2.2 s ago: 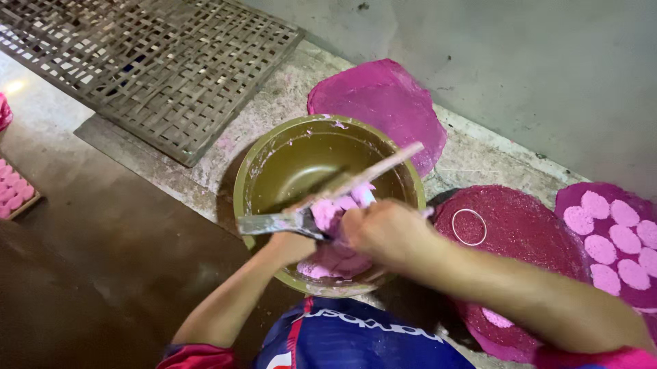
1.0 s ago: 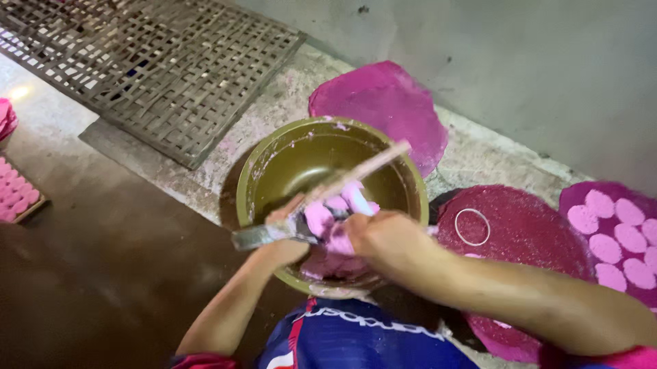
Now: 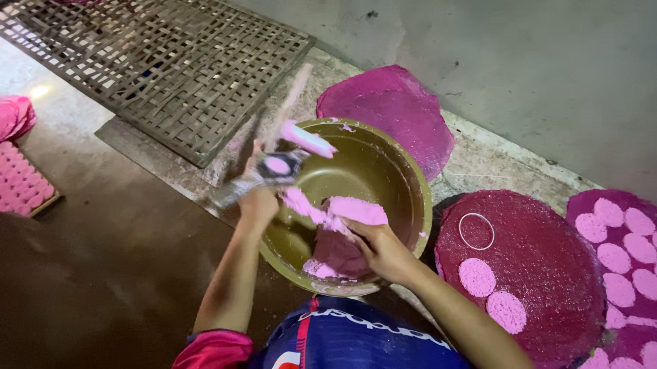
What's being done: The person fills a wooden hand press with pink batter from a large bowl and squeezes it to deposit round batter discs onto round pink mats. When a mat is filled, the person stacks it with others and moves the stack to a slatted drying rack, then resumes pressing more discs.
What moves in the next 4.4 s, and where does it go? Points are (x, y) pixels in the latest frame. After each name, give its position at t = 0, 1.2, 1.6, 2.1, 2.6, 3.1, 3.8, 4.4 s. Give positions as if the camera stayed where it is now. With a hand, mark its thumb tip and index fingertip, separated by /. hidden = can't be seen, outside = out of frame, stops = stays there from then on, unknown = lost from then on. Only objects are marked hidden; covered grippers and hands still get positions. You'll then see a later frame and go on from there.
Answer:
wooden hand press with brass nozzle: (274, 164) (443, 316) (499, 297) (576, 330) (579, 358) (565, 352) (499, 309) (478, 277)
batter-coated flat spatula: (328, 220) (330, 236) stops
large olive-green batter bowl: (339, 205) (339, 205) (339, 203) (307, 189) stops
thin white ring mold: (476, 231) (476, 231) (476, 231) (476, 231) (476, 231) (459, 260) (455, 273) (455, 273)
round tray topped with dark pink mat: (519, 279) (519, 279) (519, 279) (519, 279) (496, 278) (530, 274) stops
left hand: (281, 177)/(265, 144) (422, 336)/(442, 306) (420, 256)/(428, 225) (377, 229)/(395, 205) (407, 254)/(403, 237) (424, 287)/(435, 277) (453, 214)/(478, 220) (424, 204)/(433, 207)
right hand: (354, 241)/(341, 219) (487, 365)/(504, 295) outside/(487, 314) outside/(524, 340) outside/(522, 361) outside/(510, 357) (533, 339)/(492, 358) (513, 297)/(506, 346)

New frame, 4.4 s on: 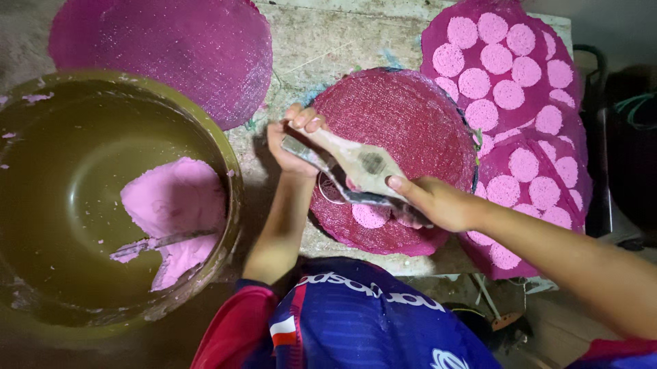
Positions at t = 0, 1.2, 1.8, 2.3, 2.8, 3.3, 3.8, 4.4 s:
wooden hand press with brass nozzle: (361, 172) (360, 155) (429, 142) (435, 141) (361, 124) (359, 125) (343, 129) (359, 102)
thin white ring mold: (337, 184) (337, 184) (337, 184) (339, 141) stops
left hand: (280, 121)/(289, 121) (279, 93)/(292, 97) (334, 209)/(331, 155) (345, 160)/(329, 107) (255, 71)/(290, 83) (269, 83)/(290, 97) (254, 75)/(278, 92) (269, 48)/(293, 63)
right hand: (394, 178)/(407, 218) (386, 166)/(390, 180) (466, 188)/(418, 179) (466, 181)/(419, 186) (395, 132)/(406, 166) (386, 133)/(403, 149) (373, 134)/(378, 148) (385, 116)/(393, 125)

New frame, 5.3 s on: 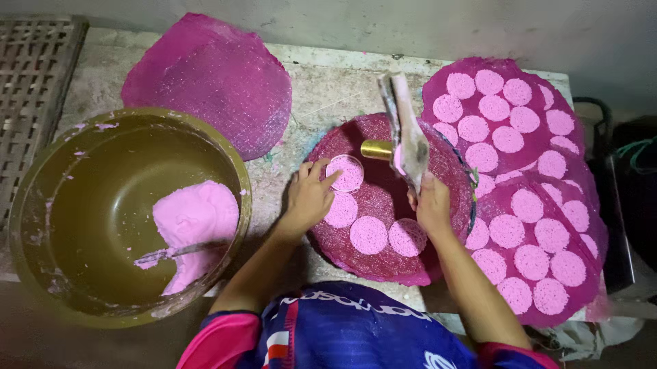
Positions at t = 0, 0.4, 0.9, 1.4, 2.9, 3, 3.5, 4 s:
wooden hand press with brass nozzle: (409, 152) (444, 175) (452, 184) (453, 190) (383, 263) (372, 288) (349, 345) (216, 246)
thin white ring mold: (344, 173) (346, 172) (344, 173) (345, 171) (371, 140) (371, 140) (371, 140) hidden
left hand: (328, 192)/(340, 172) (347, 192)/(358, 184) (349, 175)/(349, 171) (341, 167)/(342, 149) (389, 273)/(394, 258) (370, 298)/(383, 275) (311, 329)/(328, 318) (207, 286)/(219, 275)
right hand: (430, 174)/(411, 188) (459, 207)/(428, 212) (467, 218)/(433, 220) (466, 220)/(432, 221) (418, 294)/(434, 261) (417, 309)/(430, 260) (404, 351)/(406, 329) (275, 187)/(243, 187)

